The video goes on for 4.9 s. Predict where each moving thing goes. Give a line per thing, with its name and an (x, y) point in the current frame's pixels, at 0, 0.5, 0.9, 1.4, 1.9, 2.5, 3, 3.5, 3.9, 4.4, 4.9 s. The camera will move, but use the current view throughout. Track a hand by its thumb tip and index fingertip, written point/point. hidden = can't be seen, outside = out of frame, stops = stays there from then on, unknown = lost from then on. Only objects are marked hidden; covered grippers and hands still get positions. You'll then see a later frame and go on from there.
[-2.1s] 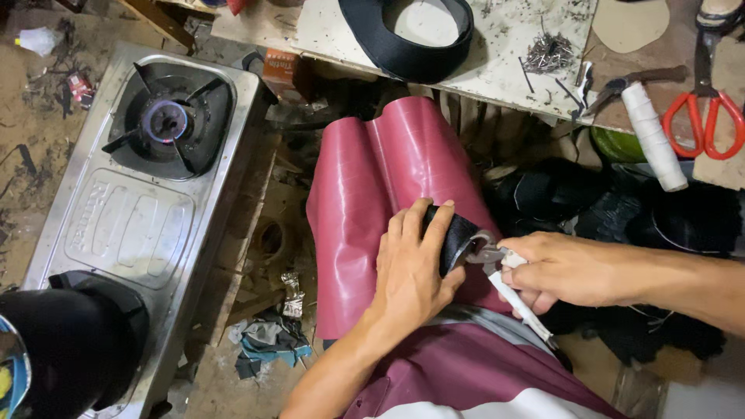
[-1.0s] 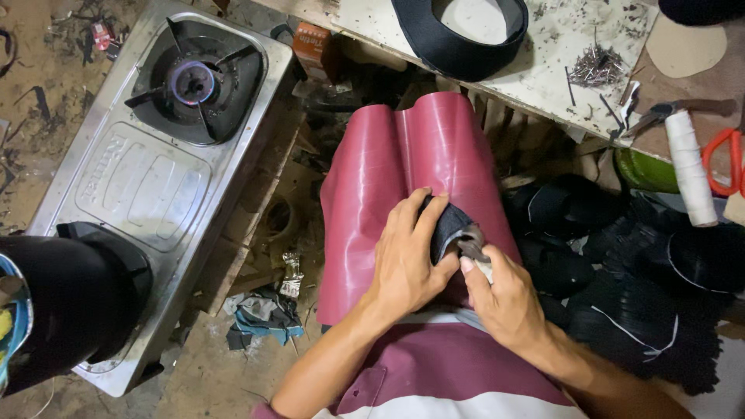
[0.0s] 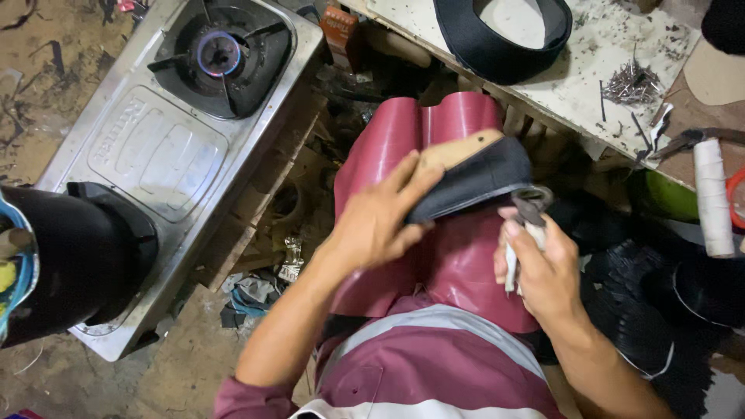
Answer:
wooden shoe last with black upper: (460, 179) (444, 164) (451, 163) (445, 163) (450, 160) (445, 159) (434, 171) stops
pincers with white handles: (525, 230) (494, 210) (461, 213) (468, 205) (469, 203) (469, 187) (432, 234) (432, 224) (435, 216) (435, 229) (438, 217)
left hand: (418, 232)/(431, 170) (423, 184)/(428, 149) (425, 193)/(437, 155) (426, 190)/(437, 154) (445, 170)/(441, 148) (424, 176)/(433, 142) (397, 210)/(402, 178) (407, 211)/(411, 181) (412, 198)/(416, 171) (400, 214)/(408, 182) (402, 206)/(411, 176)
right hand: (513, 229)/(507, 219) (486, 210)/(474, 193) (464, 224)/(454, 211) (470, 218)/(470, 201) (471, 217)/(473, 205) (463, 197)/(470, 198) (432, 245)/(420, 228) (444, 243)/(440, 205) (445, 234)/(441, 205) (439, 247)/(430, 216) (453, 235)/(445, 197)

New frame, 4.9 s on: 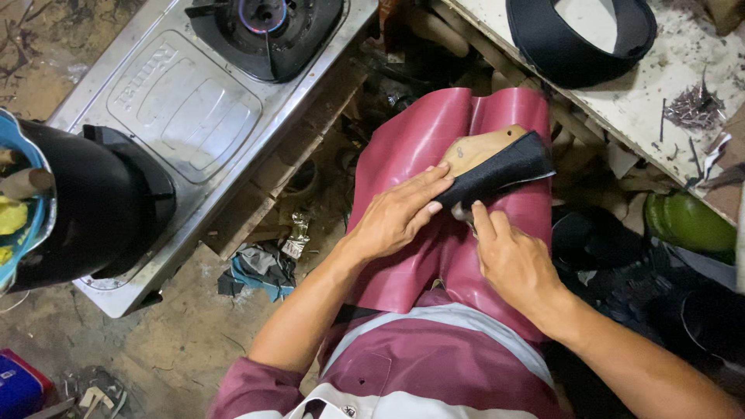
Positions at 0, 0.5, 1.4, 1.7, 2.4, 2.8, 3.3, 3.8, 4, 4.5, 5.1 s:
wooden shoe last with black upper: (480, 170) (484, 168) (484, 165) (480, 164) (473, 166) (473, 163) (523, 136) (476, 161) (478, 162) (478, 166) (494, 164)
pincers with white handles: (468, 221) (466, 216) (488, 217) (483, 206) (471, 210) (471, 218) (503, 254) (463, 228) (459, 223) (464, 214) (473, 224)
left hand: (435, 206)/(450, 176) (448, 199)/(464, 169) (445, 191)/(458, 159) (442, 187)/(455, 155) (437, 203)/(453, 150) (440, 200)/(453, 149) (524, 144)/(525, 72) (421, 193)/(443, 152) (427, 194)/(448, 157) (428, 201)/(450, 165) (457, 186)/(481, 152)
right hand: (481, 242)/(479, 202) (476, 238)/(477, 203) (500, 234)/(497, 205) (487, 217)/(493, 206) (469, 216)/(477, 209) (468, 224)/(479, 226) (490, 263)/(485, 238) (460, 239)/(455, 233) (455, 232)/(450, 223) (462, 226)/(468, 199) (468, 226)/(462, 210)

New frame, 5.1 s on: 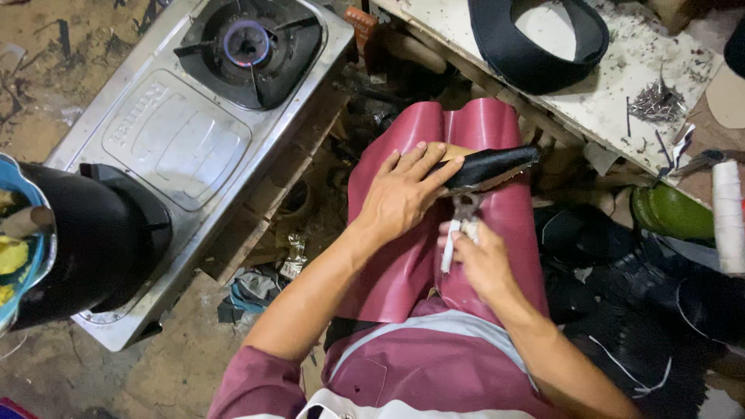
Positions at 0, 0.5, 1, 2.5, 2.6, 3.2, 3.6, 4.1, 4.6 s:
wooden shoe last with black upper: (471, 169) (471, 170) (474, 170) (459, 162) (458, 161) (462, 161) (439, 241) (501, 259) (505, 262)
pincers with white handles: (460, 229) (482, 209) (480, 220) (497, 182) (496, 183) (444, 192) (520, 231) (520, 272) (568, 271)
left hand: (439, 193)/(458, 158) (445, 194)/(461, 155) (446, 189)/(466, 148) (397, 176)/(398, 149) (394, 181)/(397, 150) (398, 178)/(406, 151) (416, 207)/(422, 183) (498, 263)/(523, 195) (529, 263)/(550, 190)
right hand: (455, 231)/(448, 217) (489, 228)/(487, 193) (480, 226)/(471, 223) (491, 192)/(499, 198) (488, 191)/(499, 199) (442, 199)/(451, 202) (509, 239)/(509, 255) (526, 272)/(511, 266) (550, 283)/(547, 259)

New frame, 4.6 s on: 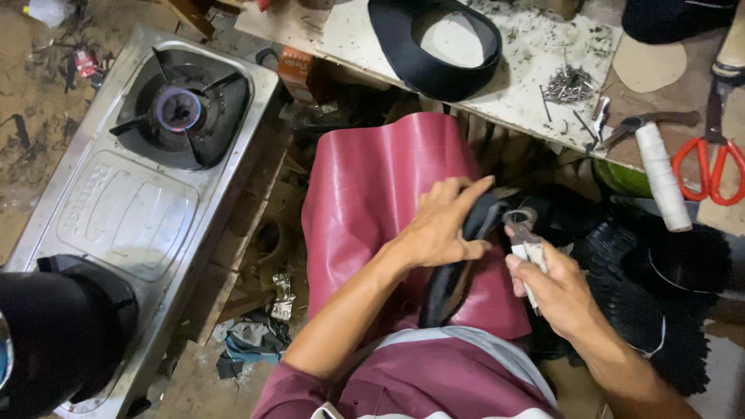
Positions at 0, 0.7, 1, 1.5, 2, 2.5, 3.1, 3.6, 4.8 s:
wooden shoe last with black upper: (461, 256) (440, 264) (415, 261) (434, 274) (364, 212) (139, 113) (329, 200) (406, 234) (427, 262)
pincers with white handles: (527, 250) (495, 264) (470, 258) (555, 135) (478, 218) (443, 232) (433, 213) (452, 228) (468, 244)
left hand: (483, 252)/(486, 178) (452, 260)/(448, 199) (422, 243)/(405, 193) (407, 290)/(412, 223) (336, 262)/(358, 202) (188, 160)/(86, 110) (328, 249)/(286, 177) (414, 225)/(391, 169) (439, 250)/(425, 201)
right hand: (514, 265)/(507, 243) (490, 270)/(482, 277) (466, 272)/(461, 272) (554, 131)/(541, 131) (476, 220)/(464, 208) (440, 236)/(433, 231) (426, 225)/(424, 227) (443, 231)/(438, 234) (466, 261)/(470, 260)

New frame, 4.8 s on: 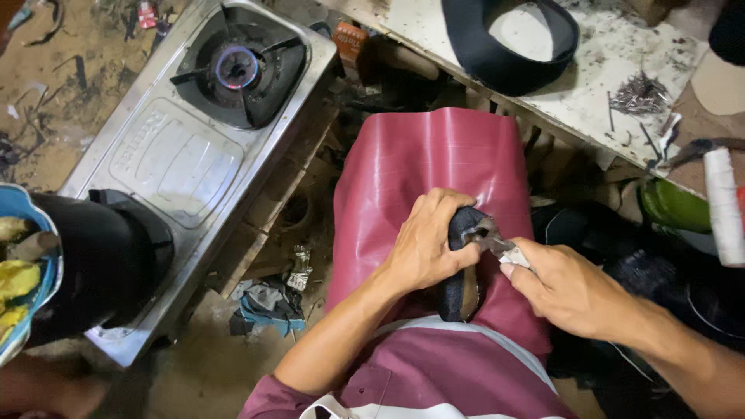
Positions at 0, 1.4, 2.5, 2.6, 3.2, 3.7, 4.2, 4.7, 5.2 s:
wooden shoe last with black upper: (462, 263) (458, 259) (480, 260) (476, 258) (481, 260) (476, 259) (480, 262) (482, 268) (481, 271)
pincers with white handles: (506, 251) (493, 257) (518, 239) (508, 236) (525, 242) (513, 246) (514, 244) (515, 247) (515, 255)
left hand: (477, 253)/(470, 201) (464, 250)/(459, 187) (490, 233)/(496, 183) (482, 232)/(492, 181) (497, 236)/(501, 182) (490, 221)/(499, 186) (492, 225)/(506, 194) (494, 233)/(504, 201) (492, 237)/(498, 208)
right hand: (503, 269)/(506, 268) (493, 263)/(487, 271) (530, 262)/(522, 219) (534, 263)/(521, 215) (533, 266)/(527, 221) (512, 258)/(516, 221) (513, 258)/(518, 217) (522, 273)/(527, 226) (520, 283)/(516, 234)

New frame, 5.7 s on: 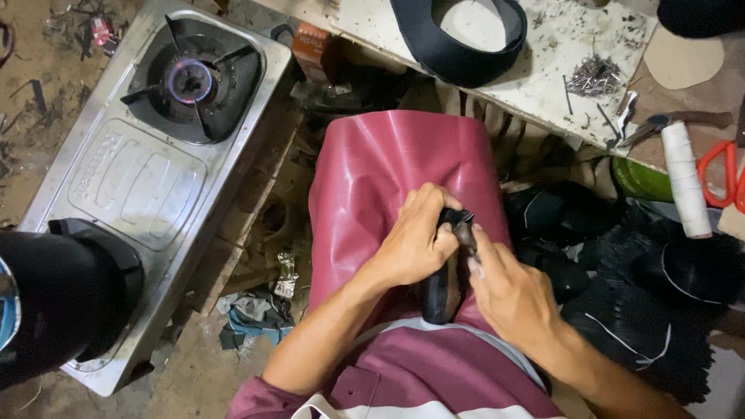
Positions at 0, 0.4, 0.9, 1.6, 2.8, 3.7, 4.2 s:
wooden shoe last with black upper: (443, 265) (440, 268) (432, 255) (421, 251) (370, 200) (380, 200) (382, 202)
pincers with white handles: (469, 247) (462, 243) (454, 232) (445, 235) (413, 235) (390, 240) (391, 248)
left hand: (443, 233)/(455, 207) (440, 238)/(453, 208) (409, 186)/(433, 194) (391, 180)/(415, 188) (361, 220)/(355, 188) (360, 218)/(357, 190) (367, 228)/(363, 200)
right hand: (473, 270)/(477, 228) (465, 252)/(474, 246) (454, 244)/(469, 246) (444, 247)/(458, 244) (410, 242)/(401, 243) (398, 256)/(388, 214) (399, 270)/(395, 225)

